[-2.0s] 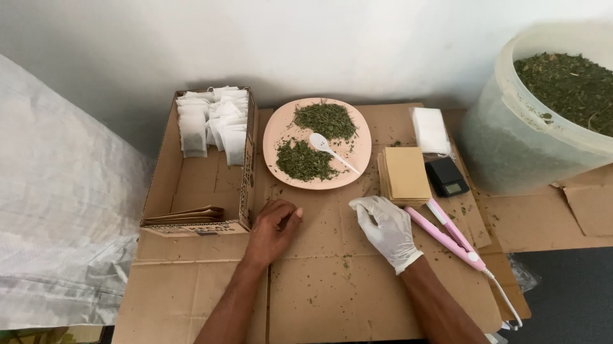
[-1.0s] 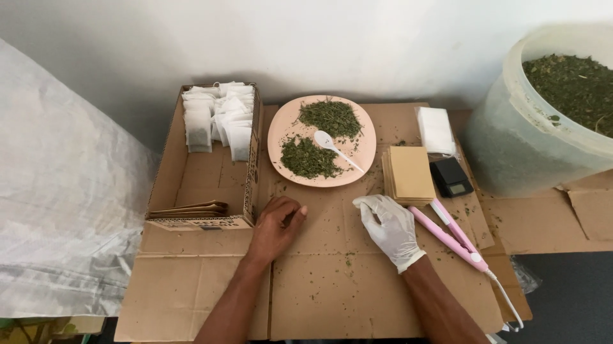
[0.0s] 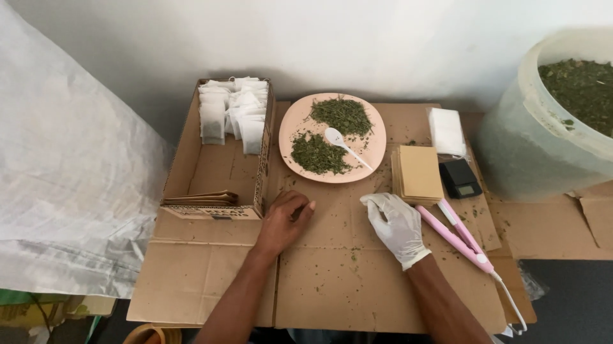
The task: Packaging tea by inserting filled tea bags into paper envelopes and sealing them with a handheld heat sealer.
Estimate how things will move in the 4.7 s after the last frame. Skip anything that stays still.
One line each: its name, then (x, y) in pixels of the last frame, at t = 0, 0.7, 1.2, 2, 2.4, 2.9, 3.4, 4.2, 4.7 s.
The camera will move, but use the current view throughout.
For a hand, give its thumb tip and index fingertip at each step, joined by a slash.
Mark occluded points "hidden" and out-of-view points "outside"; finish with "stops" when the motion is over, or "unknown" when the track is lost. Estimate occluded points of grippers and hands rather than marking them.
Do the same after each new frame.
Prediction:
white filled tea bag: (252, 138) (252, 138) (252, 138) (252, 138) (252, 138) (249, 137) (240, 129) (335, 207) (338, 243)
left hand: (312, 202)/(309, 210) (300, 212)/(302, 206) (233, 116)/(230, 114) (244, 135)/(232, 140) (245, 132)/(238, 139) (236, 134)/(236, 134) (229, 125)/(227, 124) (312, 218)/(315, 213) (331, 251)/(314, 230)
right hand: (367, 203)/(364, 202) (367, 202)/(363, 201) (365, 202)/(363, 201) (366, 202)/(362, 200) (366, 203)/(361, 201) (366, 202)/(361, 201) (366, 203)/(360, 202) (324, 228)/(326, 203) (352, 239)/(339, 238)

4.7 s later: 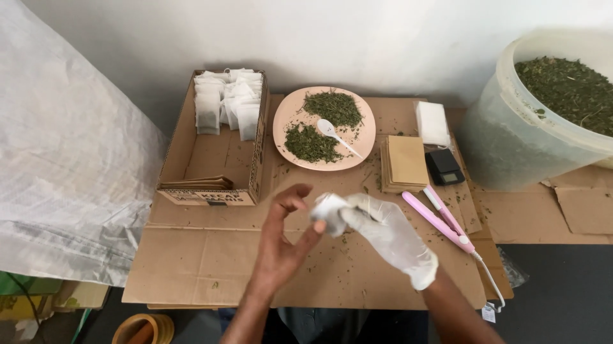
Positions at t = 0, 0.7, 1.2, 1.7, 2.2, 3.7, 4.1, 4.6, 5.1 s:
white filled tea bag: (329, 212) (355, 243) (348, 232) (347, 241) (319, 212) (355, 227) (358, 233) (355, 233) (333, 214)
pink handheld heat sealer: (441, 221) (441, 221) (441, 221) (441, 221) (441, 221) (386, 232) (381, 231) (377, 229) (360, 212)
left hand: (323, 226)/(307, 207) (311, 231)/(315, 226) (356, 294)/(345, 242) (347, 254)/(325, 205) (317, 223)/(302, 180) (356, 236)/(352, 195) (357, 236)/(354, 196) (354, 234)/(349, 195) (336, 216)/(326, 177)
right hand: (343, 216)/(330, 216) (348, 236)/(364, 246) (346, 231)/(368, 249) (349, 231)/(357, 241) (440, 220)/(460, 203) (384, 242)/(385, 215) (381, 238)/(378, 215) (377, 237)/(375, 215) (355, 221)/(355, 200)

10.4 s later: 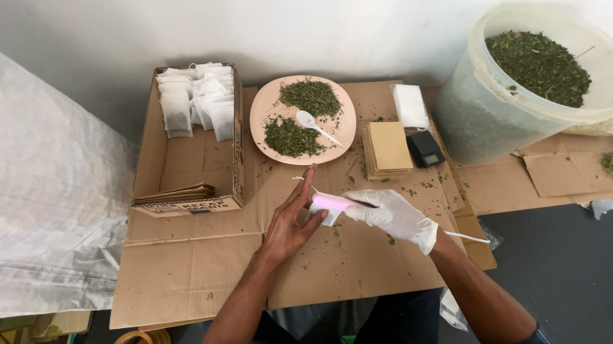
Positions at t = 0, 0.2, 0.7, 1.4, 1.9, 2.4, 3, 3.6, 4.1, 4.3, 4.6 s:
white filled tea bag: (328, 213) (328, 213) (326, 212) (326, 212) (325, 211) (326, 210) (324, 209) (323, 210) (324, 211) (324, 210) (318, 202)
pink handheld heat sealer: (350, 204) (350, 204) (350, 201) (350, 201) (349, 200) (348, 199) (348, 199) (347, 200) (349, 201) (352, 201) (384, 204)
left hand: (326, 212)/(312, 167) (326, 213)/(312, 168) (325, 212)/(309, 168) (325, 210)/(310, 166) (324, 210)/(308, 166) (324, 208)/(306, 164) (322, 209)/(305, 166) (321, 209)/(304, 167) (322, 209)/(305, 166) (322, 209)/(305, 166) (317, 203)/(295, 160)
right hand: (345, 211)/(342, 195) (343, 207)/(344, 191) (342, 209)/(341, 189) (341, 208)/(341, 187) (342, 208)/(342, 188) (341, 207)/(340, 188) (341, 207)/(342, 187) (339, 207)/(340, 188) (340, 208)/(340, 188) (344, 209)/(343, 186) (379, 217)/(378, 191)

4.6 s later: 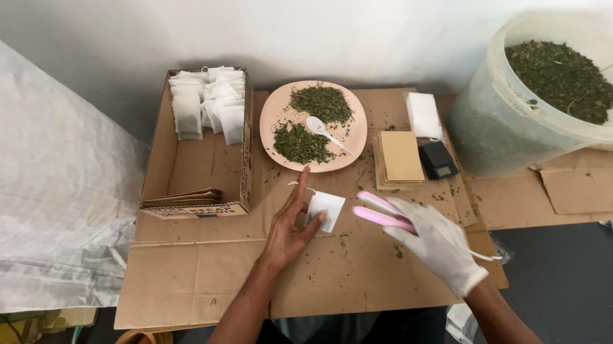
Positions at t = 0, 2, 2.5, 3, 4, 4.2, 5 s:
white filled tea bag: (325, 211) (311, 192) (314, 190) (315, 194) (316, 200) stops
pink handheld heat sealer: (393, 216) (418, 222) stops
left hand: (324, 213)/(303, 168) (308, 191)/(282, 153) (313, 192)/(287, 155) (314, 197)/(286, 157) (312, 203)/(286, 162) stops

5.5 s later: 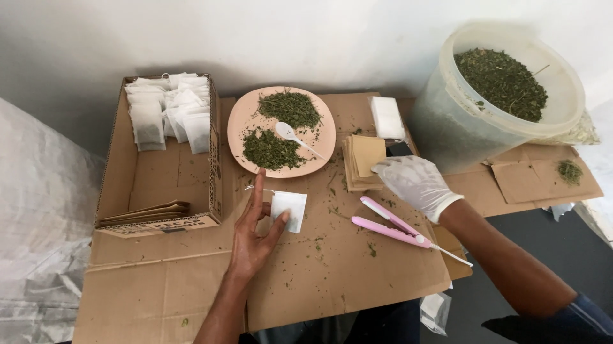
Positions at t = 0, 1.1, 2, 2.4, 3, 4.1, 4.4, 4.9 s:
white filled tea bag: (288, 211) (305, 212) (317, 216) (324, 209) (329, 223) (324, 221) (323, 221) (319, 212)
brown paper envelope: (369, 156) (348, 155) (302, 241) (309, 240) (302, 231) (311, 222) stops
left hand: (284, 215)/(257, 174) (301, 216)/(276, 167) (312, 219)/(303, 168) (314, 225)/(286, 162) (291, 210)/(255, 150) (320, 232)/(314, 202) (318, 231)/(309, 205) (314, 236)/(304, 189)
right hand: (380, 177)/(381, 167) (368, 155)/(367, 143) (335, 198)/(333, 189) (330, 202)/(329, 192) (327, 213)/(316, 215) (308, 220)/(317, 216) (308, 211)/(316, 215) (311, 211)/(312, 211)

